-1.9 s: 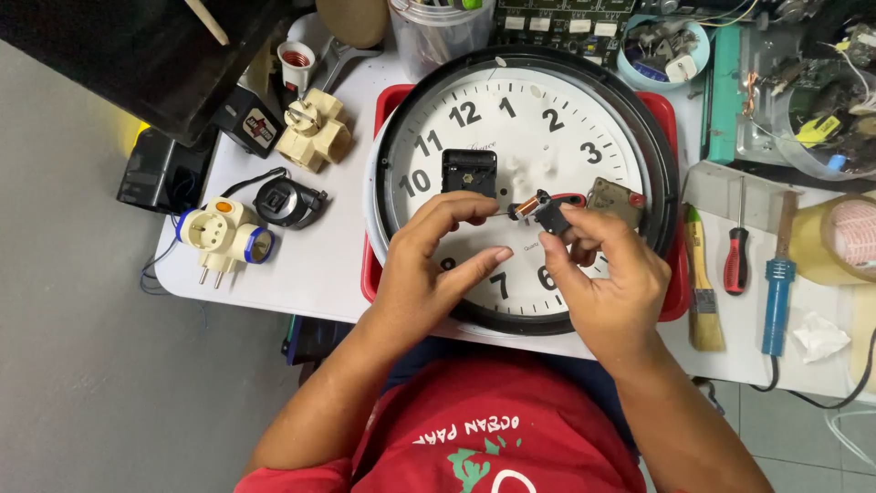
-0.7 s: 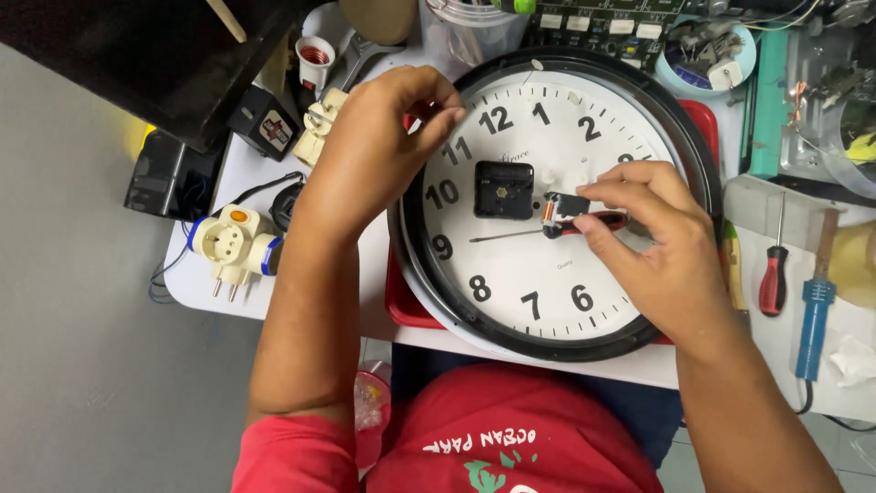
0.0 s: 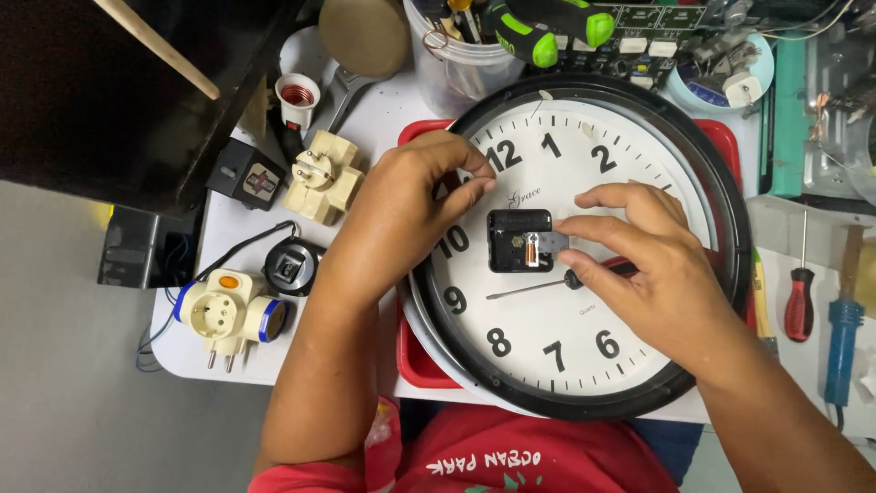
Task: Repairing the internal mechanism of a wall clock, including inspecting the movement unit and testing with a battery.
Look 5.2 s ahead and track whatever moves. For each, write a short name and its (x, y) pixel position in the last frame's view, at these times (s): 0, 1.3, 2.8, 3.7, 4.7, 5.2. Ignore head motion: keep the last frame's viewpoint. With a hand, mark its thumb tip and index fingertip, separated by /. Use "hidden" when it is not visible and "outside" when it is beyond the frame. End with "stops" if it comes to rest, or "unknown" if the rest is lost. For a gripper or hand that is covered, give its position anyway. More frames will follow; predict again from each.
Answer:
copper coil assembly: (543, 246) (586, 223) (588, 215) (512, 259) stops
left hand: (492, 184)/(486, 185) (512, 211)/(513, 200) (507, 222)/(499, 213) (504, 227)/(499, 218) stops
right hand: (566, 257)/(560, 231) (606, 241)/(601, 213) (613, 232)/(601, 213) (533, 270)/(530, 241) stops

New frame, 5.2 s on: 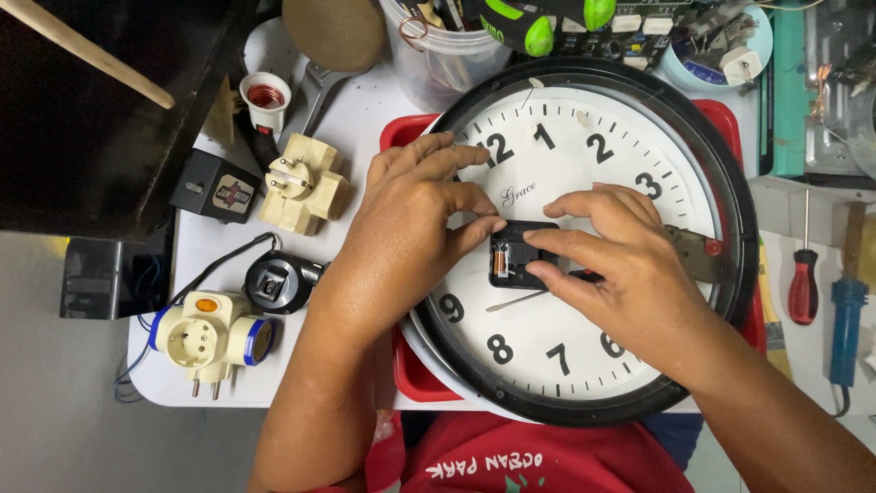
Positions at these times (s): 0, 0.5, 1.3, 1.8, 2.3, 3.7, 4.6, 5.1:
copper coil assembly: (509, 259) (510, 259) (509, 257) (508, 257) (511, 257) (513, 258) (514, 257) (528, 247)
left hand: (500, 230)/(495, 219) (505, 232)/(493, 220) (505, 236)/(493, 219) (503, 234)/(495, 217) (505, 235)/(495, 220) (505, 232)/(495, 218) (462, 260)/(491, 204) (505, 290)/(519, 203)
right hand: (530, 269)/(528, 236) (531, 269)/(529, 236) (532, 270)/(529, 235) (530, 268)/(526, 232) (531, 271)/(527, 239) (537, 267)/(527, 237) (538, 272)/(530, 243) (551, 259)/(546, 230)

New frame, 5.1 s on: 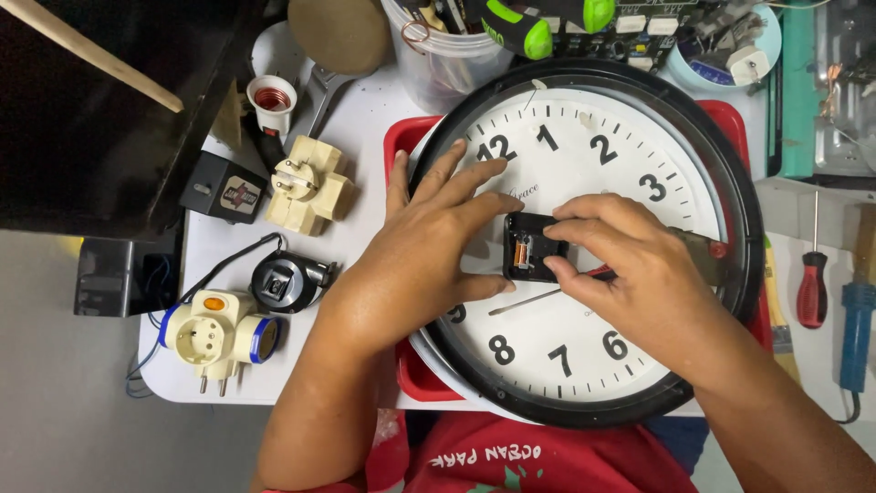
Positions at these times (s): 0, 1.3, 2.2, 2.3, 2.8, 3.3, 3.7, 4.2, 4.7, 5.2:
copper coil assembly: (530, 251) (715, 143) (716, 129) (720, 124) (734, 127) (721, 122) (721, 117) (721, 119) (727, 115) (714, 119)
black square clock movement casing: (535, 248) (705, 160) (738, 111) (746, 101) (764, 102) stops
left hand: (507, 293)/(521, 206) (655, 233)/(697, 98) (688, 187)/(738, 47) (692, 179)/(742, 40) (712, 182)/(754, 30) (719, 180)/(758, 24) (719, 173)/(753, 27) (714, 176)/(756, 29) stops
right hand: (553, 263)/(548, 233) (746, 160)/(718, 128) (746, 143)/(748, 90) (753, 138)/(764, 81) (789, 131)/(802, 85) (773, 124)/(779, 75) (768, 121)/(778, 72) (771, 123)/(780, 73) (782, 128)/(780, 72) (782, 150)/(753, 92)

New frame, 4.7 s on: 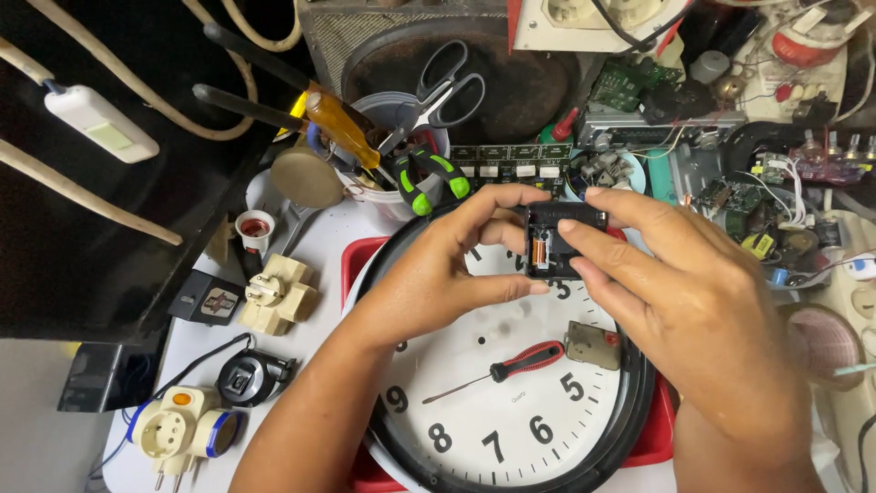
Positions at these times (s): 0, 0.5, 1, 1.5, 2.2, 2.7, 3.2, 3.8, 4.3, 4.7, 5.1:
copper coil assembly: (545, 251) (542, 252) (544, 247) (543, 245) (545, 247) (545, 247) (539, 247) (540, 247) (539, 250) (500, 313) (382, 342)
black square clock movement casing: (564, 241) (566, 242) (564, 236) (562, 233) (564, 235) (564, 236) (561, 235) (561, 235) (558, 238) (520, 307) (400, 358)
left hand: (543, 291)/(547, 199) (542, 291)/(548, 198) (541, 287)/(544, 189) (537, 282)/(543, 192) (539, 284)/(545, 191) (541, 285)/(546, 193) (543, 286)/(542, 194) (544, 285)/(546, 192) (538, 292)/(542, 192) (494, 354)/(511, 259) (339, 367)/(427, 293)
right hand: (583, 258)/(566, 226) (595, 271)/(555, 238) (645, 221)/(636, 162) (617, 245)/(609, 183) (589, 264)/(581, 197) (580, 263)/(573, 205) (587, 268)/(554, 242) (589, 269)/(553, 241) (582, 289)/(584, 184) (535, 373)/(551, 271) outside/(841, 320)

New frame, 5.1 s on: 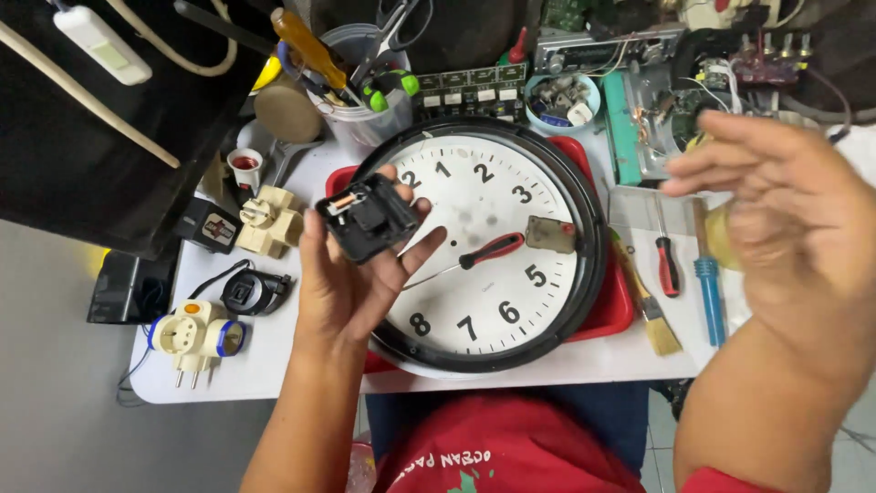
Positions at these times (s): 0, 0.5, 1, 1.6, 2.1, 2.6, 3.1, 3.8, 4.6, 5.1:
copper coil assembly: (350, 204) (328, 231) (322, 226) (334, 229) (306, 249) (283, 268) (303, 287) (293, 290) (247, 312) (179, 331)
black square clock movement casing: (367, 218) (338, 245) (330, 240) (341, 242) (312, 263) (290, 282) (310, 300) (299, 306) (257, 327) (193, 345)
left hand: (312, 211)/(389, 171) (298, 233)/(372, 200) (293, 225)/(362, 200) (308, 228)/(368, 207) (277, 250)/(338, 224) (257, 274)/(309, 237) (279, 289)/(328, 261) (264, 292)/(321, 265) (219, 318)/(277, 283) (151, 338)/(208, 295)
right hand: (744, 220)/(709, 123) (755, 329)/(745, 312) (725, 296)/(719, 278) (792, 300)/(784, 282) (756, 297)/(746, 284) (778, 310)/(765, 299) (807, 338)/(792, 328) (629, 376)/(601, 373) (541, 394)/(522, 403) (538, 380)/(520, 397)

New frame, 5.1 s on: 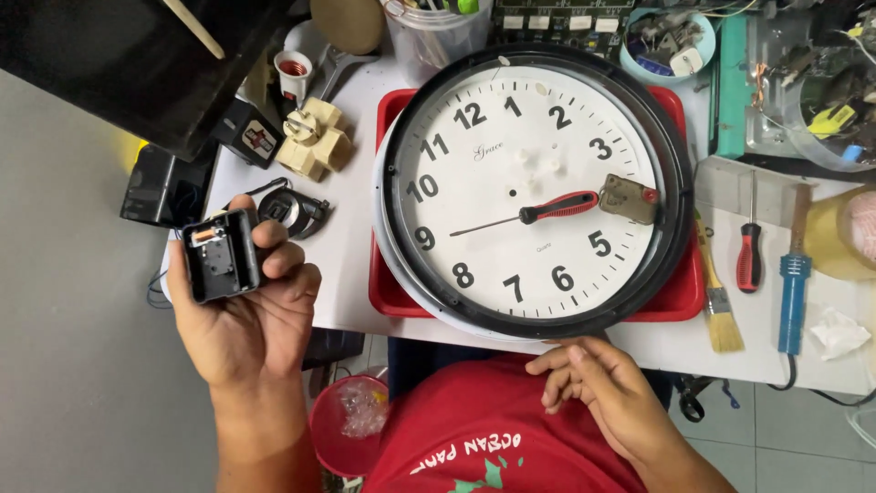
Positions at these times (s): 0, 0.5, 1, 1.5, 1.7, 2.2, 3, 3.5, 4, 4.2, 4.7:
copper coil assembly: (208, 238) (211, 239) (258, 234) (297, 236) (295, 239) (291, 238) (297, 234) (301, 234) (188, 288) (118, 337) hidden
black square clock movement casing: (222, 256) (223, 256) (268, 253) (305, 255) (304, 256) (300, 257) (305, 253) (309, 253) (203, 312) (141, 361) (103, 404)
round black-rimmed wall clock: (537, 192) (537, 192) (540, 193) (549, 190) (548, 190) (550, 190) (543, 197) (537, 199) (470, 223) (414, 263) (328, 323)
left hand: (178, 242)/(242, 205) (181, 243)/(245, 204) (226, 238)/(292, 203) (263, 236)/(329, 207) (262, 241)/(329, 208) (259, 241)/(326, 207) (263, 237)/(329, 206) (268, 239)/(334, 207) (145, 297)/(230, 241) (112, 349)/(164, 278) (78, 399)/(85, 324)
right hand: (574, 351)/(550, 364) (601, 344)/(574, 343) (596, 337)/(583, 338) (606, 312)/(598, 284) (603, 309)/(607, 266) (604, 304)/(605, 274) (596, 298)/(602, 261) (596, 300)/(598, 265) (563, 332)/(554, 284) (522, 352)/(501, 316) (459, 384)/(435, 340)

